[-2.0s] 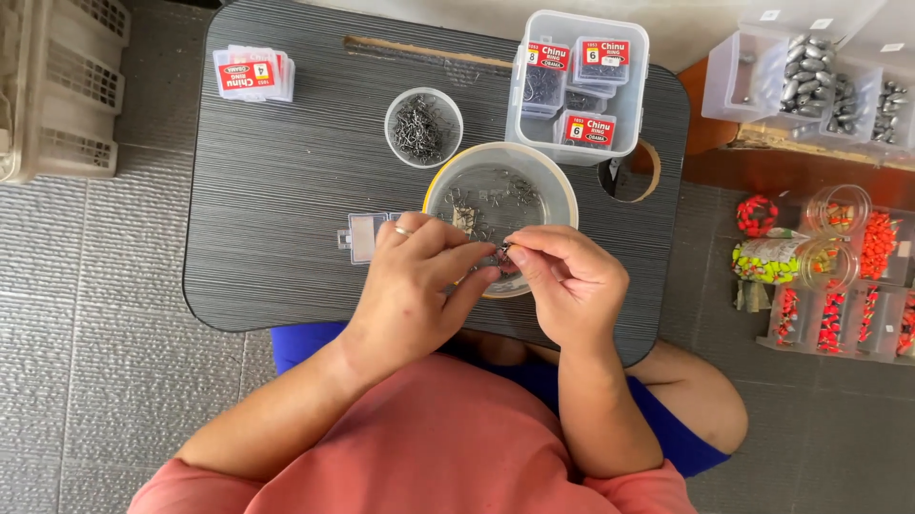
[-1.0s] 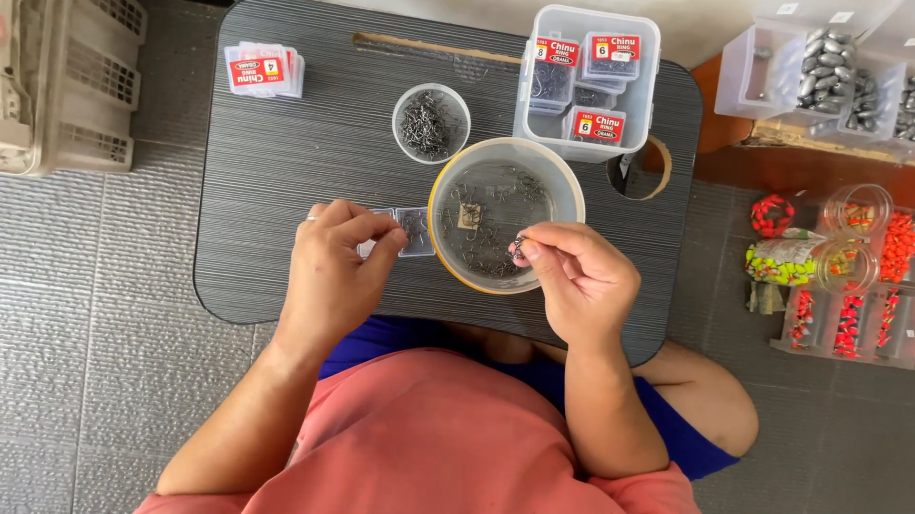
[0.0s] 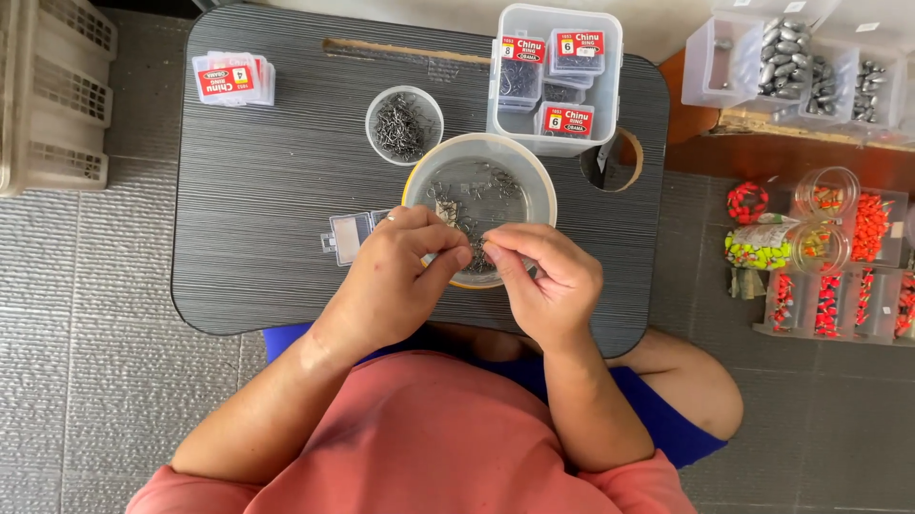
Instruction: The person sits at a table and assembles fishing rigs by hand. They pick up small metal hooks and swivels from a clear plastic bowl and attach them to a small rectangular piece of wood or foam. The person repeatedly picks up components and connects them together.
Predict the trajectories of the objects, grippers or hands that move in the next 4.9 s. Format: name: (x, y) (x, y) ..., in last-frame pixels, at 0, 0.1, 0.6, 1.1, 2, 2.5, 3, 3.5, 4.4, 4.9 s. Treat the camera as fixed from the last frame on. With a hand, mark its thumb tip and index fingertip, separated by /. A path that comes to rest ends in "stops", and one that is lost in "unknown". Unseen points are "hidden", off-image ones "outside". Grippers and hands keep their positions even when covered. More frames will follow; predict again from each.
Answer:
left hand: (466, 250)/(469, 256) (469, 248)/(468, 255) (446, 232)/(446, 240) (465, 225)/(472, 234) (377, 221)/(375, 227) (452, 244)/(448, 240) (413, 215)/(410, 222) (399, 228)/(397, 232) (410, 219)/(408, 224) (386, 239)/(372, 207)
right hand: (491, 241)/(490, 237) (490, 240)/(488, 236) (492, 241)/(489, 234) (476, 236)/(473, 229) (503, 239)/(503, 232) (486, 243)/(487, 235) (489, 240)/(487, 233) (484, 241)/(482, 235) (477, 245)/(472, 237) (486, 244)/(483, 232)

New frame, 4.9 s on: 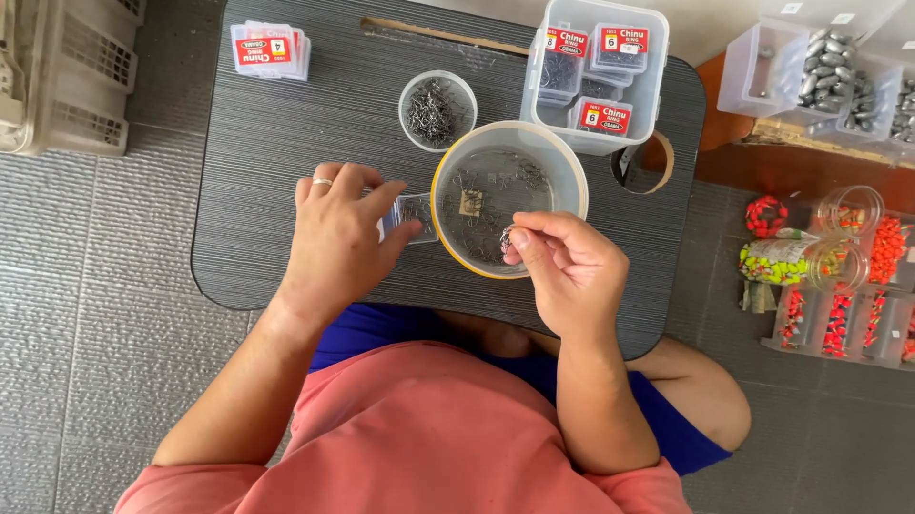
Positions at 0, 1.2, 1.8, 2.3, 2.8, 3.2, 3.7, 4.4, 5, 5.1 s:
left hand: (413, 223)/(402, 189) (504, 238)/(496, 235) (481, 226)/(483, 224) (489, 223)/(490, 227) (480, 232)/(480, 245) (485, 212)/(488, 217) (478, 230)/(484, 230) (493, 213)/(500, 232) (405, 196)/(404, 204) (392, 208)/(386, 215)
right hand: (519, 234)/(517, 222) (514, 222)/(516, 214) (516, 228)/(517, 224) (517, 227)/(517, 222) (517, 223)/(508, 219) (513, 230)/(504, 224) (517, 220)/(507, 215) (493, 234)/(486, 225) (516, 226)/(506, 226) (515, 225)/(507, 223)

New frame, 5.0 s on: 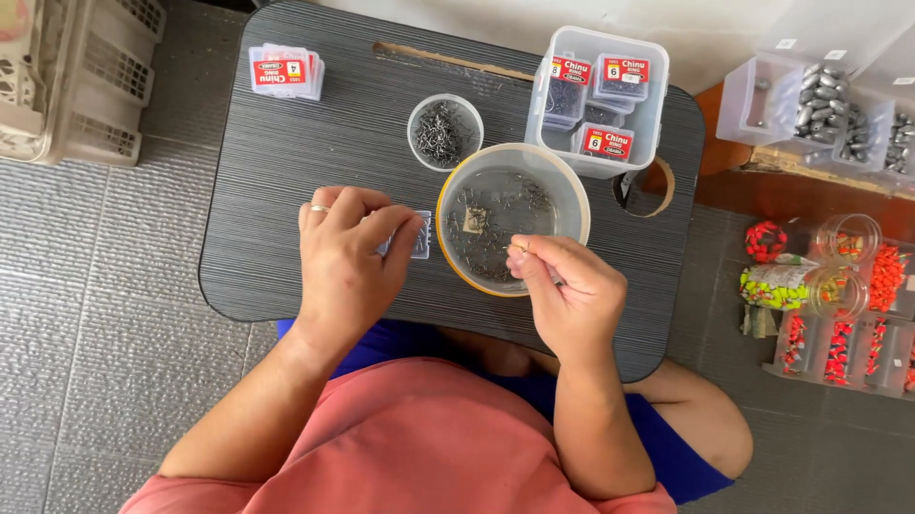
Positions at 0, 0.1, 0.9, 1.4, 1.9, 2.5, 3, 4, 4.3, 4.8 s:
bunch of small metal fishing hooks: (515, 254) (514, 252) (499, 253) (511, 257) (505, 256) (497, 257) (492, 274) (492, 264) (503, 258) (497, 259)
left hand: (414, 215)/(412, 222) (400, 225)/(394, 232) (438, 224)/(434, 227) (433, 240)/(431, 229) (510, 274)/(500, 260) (483, 256)/(484, 257) (483, 284)/(478, 283) (481, 256)/(480, 258) (410, 233)/(407, 239) (490, 268)/(485, 256)
right hand: (521, 247)/(511, 247) (520, 246)/(512, 243) (507, 247)/(496, 246) (520, 252)/(516, 247) (521, 254)/(519, 244) (510, 255)/(507, 245) (500, 272)/(495, 269) (505, 265)/(501, 254) (513, 258)/(509, 245) (508, 260)/(504, 247)

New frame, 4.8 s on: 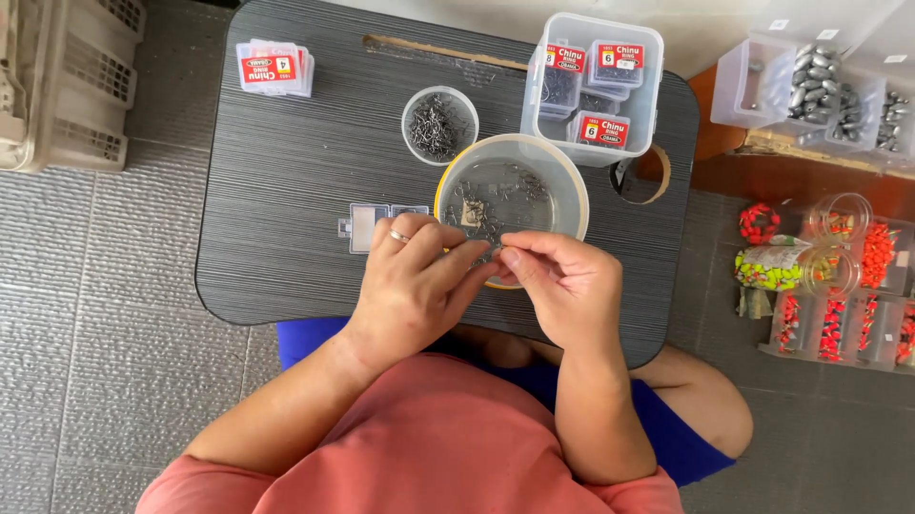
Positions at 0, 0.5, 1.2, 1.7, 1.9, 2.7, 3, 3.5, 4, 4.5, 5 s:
bunch of small metal fishing hooks: (496, 251) (516, 242) (492, 248) hidden hidden hidden hidden hidden hidden hidden hidden
left hand: (490, 261)/(484, 249) (404, 224)/(401, 230) (485, 252)/(484, 242) (406, 225)/(401, 225) (407, 229)/(400, 219) (472, 240)/(470, 231) (495, 240)/(489, 235) (498, 230)/(495, 229) (499, 231)/(500, 231) (486, 223)/(492, 229) (487, 226)/(488, 233)
right hand: (508, 253)/(502, 240) (529, 243)/(526, 223) (509, 251)/(500, 222) (520, 214)/(509, 196) (488, 238)/(476, 195) (506, 232)/(499, 223) (517, 234)/(516, 227) (514, 240)/(510, 237) (517, 237)/(507, 241) (516, 230)/(509, 236) (511, 234)/(510, 243)

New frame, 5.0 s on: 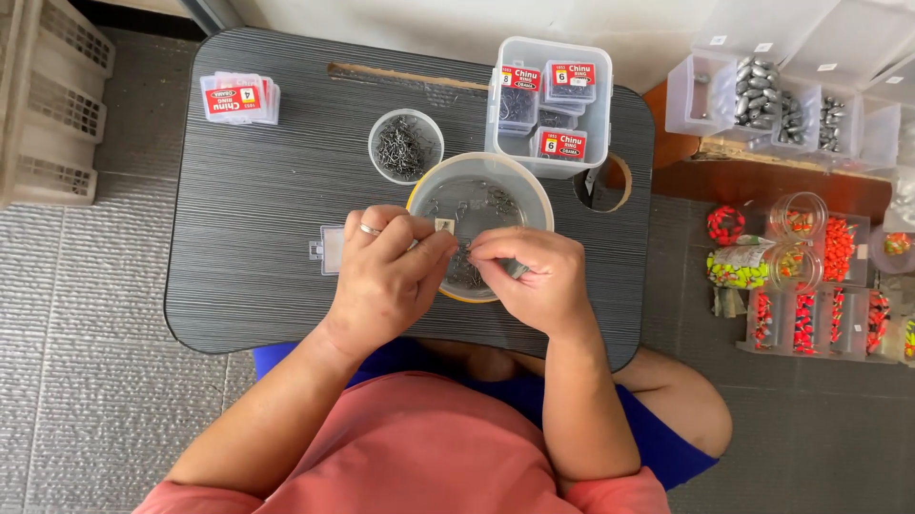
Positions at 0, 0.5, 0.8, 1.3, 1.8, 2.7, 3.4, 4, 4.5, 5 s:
bunch of small metal fishing hooks: (466, 250) (462, 251) (461, 250) (468, 255) (472, 253) (479, 242) (497, 249) (478, 245) (466, 249) (466, 255)
left hand: (448, 242)/(450, 248) (445, 238)/(446, 242) (449, 237)/(446, 248) (443, 241)/(441, 251) (464, 243)/(461, 249) (382, 231)/(385, 230) (368, 219)/(370, 227) (393, 240)/(392, 244) (456, 239)/(455, 247) (444, 233)/(442, 243)
right hand: (474, 249)/(472, 258) (475, 249)/(470, 264) (475, 250)/(466, 263) (488, 247)/(475, 261) (493, 244)/(476, 265) (487, 242)/(480, 247) (505, 240)/(502, 248) (488, 246)/(476, 251) (481, 252)/(467, 264) (480, 249)/(469, 259)

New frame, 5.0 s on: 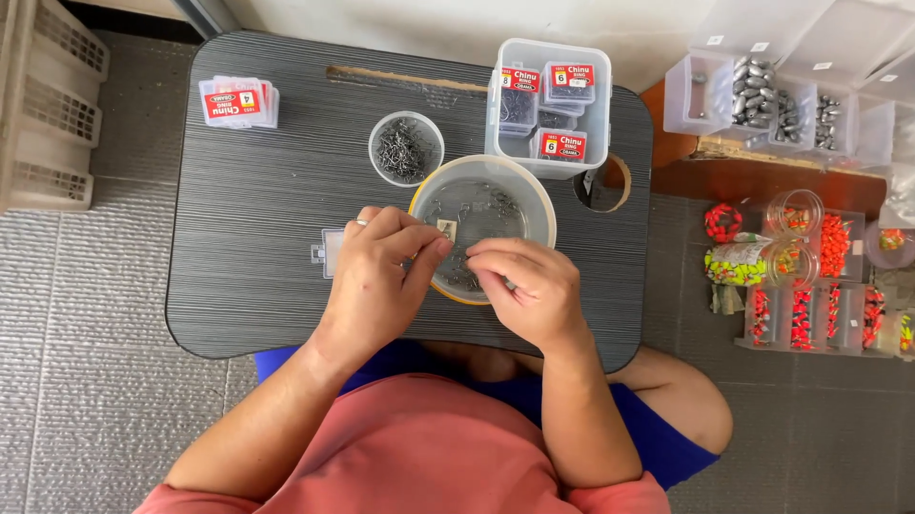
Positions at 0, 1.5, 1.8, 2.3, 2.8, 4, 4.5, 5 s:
bunch of small metal fishing hooks: (466, 260) (481, 253) (475, 261) (472, 255) (485, 249) (486, 242) (481, 246) (471, 260)
left hand: (443, 238)/(441, 248) (466, 255)/(466, 258) (469, 263)/(471, 266) (469, 273)/(469, 276) (458, 264)/(455, 263) (452, 242)/(455, 240) (387, 257)/(379, 259) (465, 250)/(460, 256)
right hand: (479, 254)/(469, 264) (490, 248)/(489, 251) (487, 261)/(483, 256) (482, 255)/(481, 247) (490, 252)/(491, 242) (493, 246)/(499, 235) (487, 252)/(490, 243) (477, 264)/(475, 257)

